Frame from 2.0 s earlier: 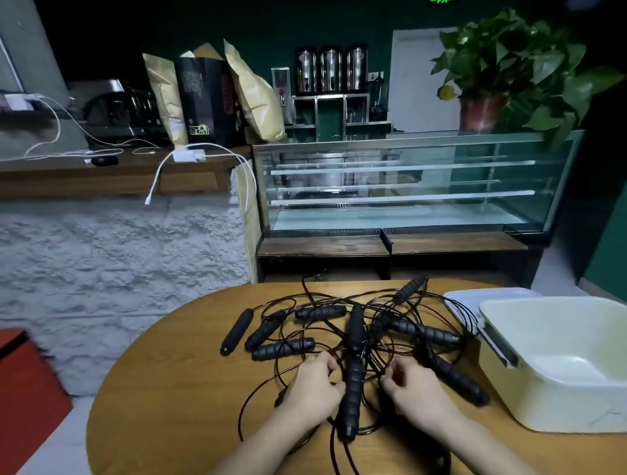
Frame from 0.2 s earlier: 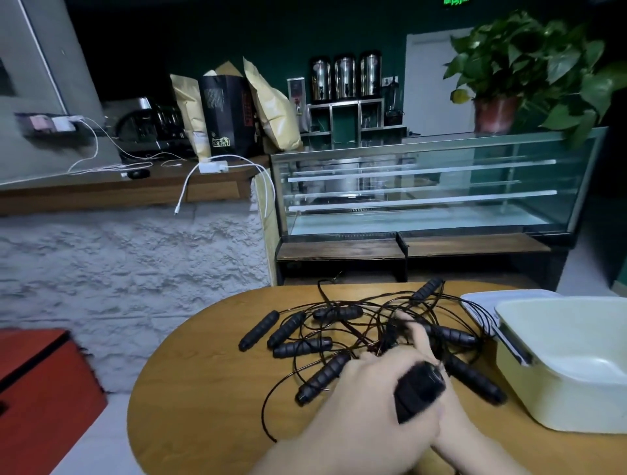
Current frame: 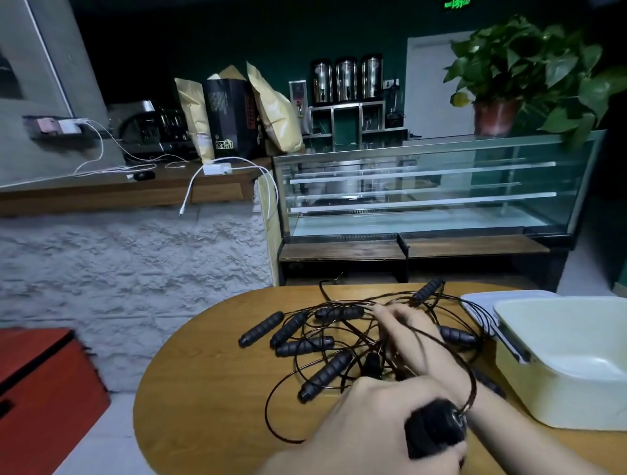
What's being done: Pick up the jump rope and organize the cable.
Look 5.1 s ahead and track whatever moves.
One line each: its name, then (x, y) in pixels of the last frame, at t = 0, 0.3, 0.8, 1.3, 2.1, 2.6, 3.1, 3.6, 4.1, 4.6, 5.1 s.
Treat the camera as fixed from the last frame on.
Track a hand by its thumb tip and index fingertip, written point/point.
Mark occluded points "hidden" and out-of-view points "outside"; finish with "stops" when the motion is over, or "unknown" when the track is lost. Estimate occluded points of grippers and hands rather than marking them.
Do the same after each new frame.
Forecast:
black jump rope with foam handles: (433, 427) (359, 353) (355, 293) (321, 284) (285, 274) (296, 232) (339, 319) (364, 306) (398, 282) (424, 198) (450, 150)
left hand: (466, 437)/(470, 419) (381, 351)/(361, 301) (381, 293)/(376, 285) (347, 244)/(343, 253) (318, 243)/(317, 246) (328, 242)/(327, 228) (333, 255)/(342, 290) (339, 295)/(335, 301) (260, 306)/(266, 295) (374, 275)/(352, 240) (439, 264)/(437, 244)
right hand: (372, 306)/(375, 314) (409, 252)/(396, 258) (404, 237)/(403, 238) (391, 280)/(386, 260) (337, 296)/(348, 308) (351, 296)/(350, 305) (347, 295)/(349, 309) (362, 316)/(365, 311) (407, 291)/(398, 283) (422, 182)/(409, 186) (458, 130)/(436, 136)

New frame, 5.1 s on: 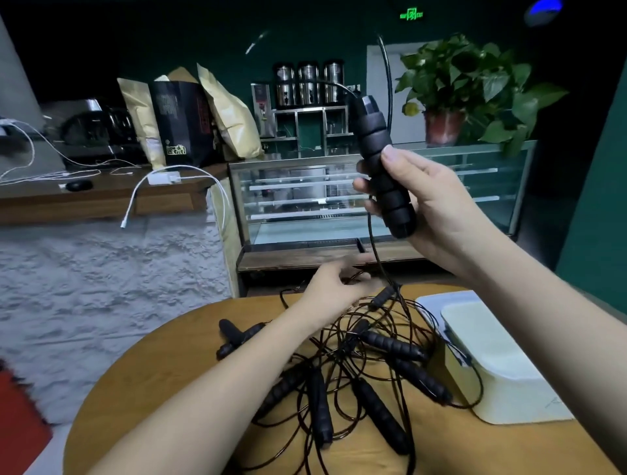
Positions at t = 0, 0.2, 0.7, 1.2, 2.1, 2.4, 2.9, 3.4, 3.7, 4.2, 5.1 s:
black jump rope with foam handles: (382, 168) (379, 181) (415, 237) (369, 263) (366, 275) (407, 216) (386, 229) (366, 242) (355, 249) (301, 289) (313, 191)
left hand: (380, 279)/(378, 259) (389, 279)/(388, 283) (325, 199)/(324, 200) (325, 180)/(330, 175) (324, 202)/(323, 190) (293, 236)/(295, 231) unknown
right hand: (384, 152)/(365, 156) (382, 163)/(362, 170) (386, 232)/(393, 215) (331, 234)/(343, 218) (323, 250)/(337, 232) (370, 180)/(385, 171) unknown

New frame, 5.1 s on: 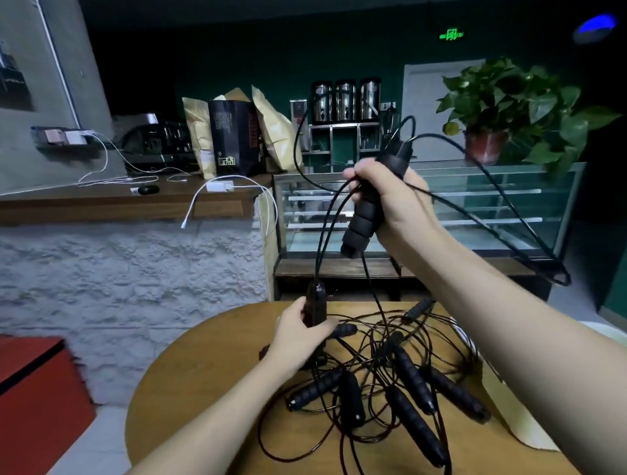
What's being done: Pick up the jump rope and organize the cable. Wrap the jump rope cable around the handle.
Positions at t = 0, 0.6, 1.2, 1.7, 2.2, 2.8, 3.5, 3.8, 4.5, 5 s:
black jump rope with foam handles: (370, 204) (435, 159) outside hidden outside outside hidden outside outside outside
left hand: (338, 319)/(324, 321) (367, 301)/(359, 306) unknown
right hand: (352, 174)/(352, 174) (420, 99)/(431, 100) (485, 411)/(481, 427) outside outside outside outside outside outside unknown

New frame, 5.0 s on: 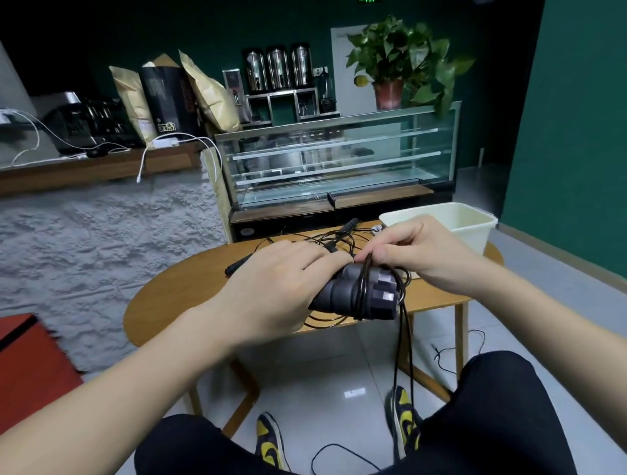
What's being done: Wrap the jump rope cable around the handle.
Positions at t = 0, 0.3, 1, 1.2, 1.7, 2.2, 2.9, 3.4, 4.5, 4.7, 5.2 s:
black jump rope with foam handles: (345, 291) (336, 240) (344, 285) (353, 287) (351, 248) (351, 266) (362, 277) (355, 256) (358, 280) (358, 290) (374, 304)
left hand: (316, 279)/(342, 259) (306, 258)/(332, 214) (304, 277)/(328, 257) (322, 271)/(341, 256) (326, 262)/(344, 223) (312, 262)/(336, 239) (327, 275)/(347, 259) (324, 263)/(347, 230) (315, 290)/(346, 257) (322, 299)/(354, 267) (329, 327)/(366, 283)
right hand: (365, 250)/(357, 254) (350, 283)/(337, 306) (363, 270)/(364, 268) (373, 254)/(358, 253) (347, 296)/(335, 324) (377, 292)/(387, 308) (378, 274)/(389, 297) (353, 302)/(353, 325) (366, 302)/(399, 328) (370, 294)/(397, 324) (402, 307)/(424, 328)

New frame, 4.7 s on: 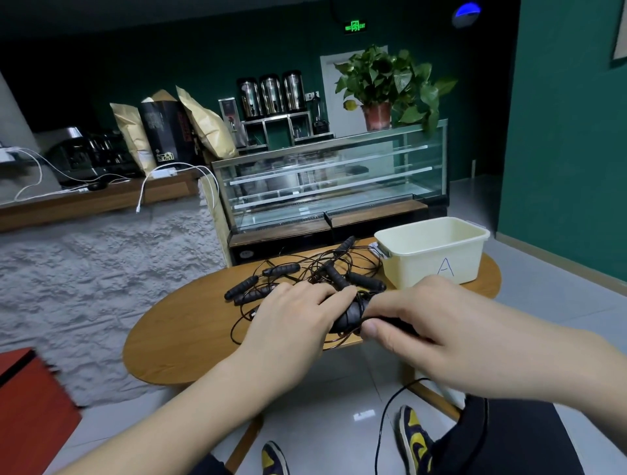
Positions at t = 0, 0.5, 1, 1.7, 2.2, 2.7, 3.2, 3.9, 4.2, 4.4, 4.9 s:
black jump rope with foam handles: (351, 313) (367, 327) (380, 332) (346, 268) (379, 327) (375, 289) (351, 253) (357, 297) (370, 313) (376, 309) (341, 264)
left hand: (318, 323)/(348, 289) (327, 351)/(360, 305) (344, 334)/(364, 303) (333, 295)/(340, 246) (345, 338)/(371, 311) (356, 321)/(344, 291) (330, 284)/(323, 241) (334, 299)/(337, 273) (337, 304)/(348, 284) (338, 301)/(345, 282) (318, 269)/(312, 252)
right hand: (360, 320)/(387, 348) (391, 331)/(414, 350) (376, 280)/(370, 292) (352, 316)/(355, 328) (365, 328)/(362, 306) (383, 315)/(372, 308) (343, 320)/(348, 327) (359, 289)/(375, 285) (359, 271)/(363, 267) (359, 288)/(352, 288) (324, 353)/(325, 364)

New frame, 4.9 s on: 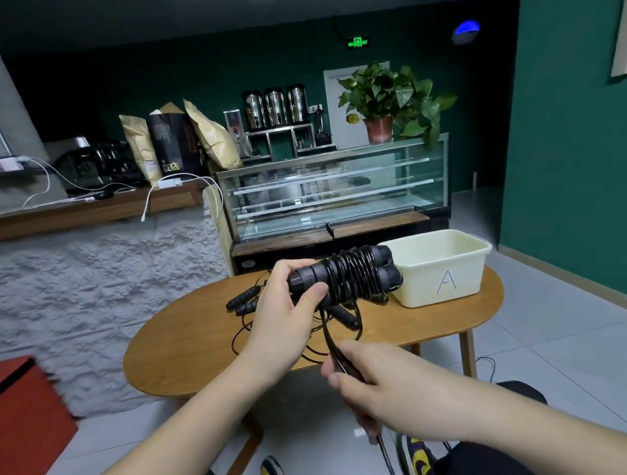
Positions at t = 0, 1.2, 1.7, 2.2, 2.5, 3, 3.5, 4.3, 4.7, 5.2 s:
black jump rope with foam handles: (345, 277) (355, 280) (358, 294) (326, 295) (325, 297) (336, 306) (335, 303) (334, 311) (333, 310) (338, 316)
left hand: (322, 282)/(316, 264) (325, 294)/(343, 279) (364, 329)/(330, 269) (317, 303)/(350, 310) (314, 300)/(352, 321) (338, 314)/(365, 323) (325, 309)/(353, 326) (333, 320)/(357, 330) (333, 323)/(351, 325) (334, 322)/(356, 332)
right hand: (327, 366)/(328, 377) (348, 321)/(344, 317) (332, 299)/(342, 326) (379, 309)/(341, 292) (345, 345)/(326, 284) (349, 279)/(341, 267) (366, 274)/(352, 259) (354, 284)/(350, 285) (348, 282)/(342, 272) (360, 279)/(361, 274)

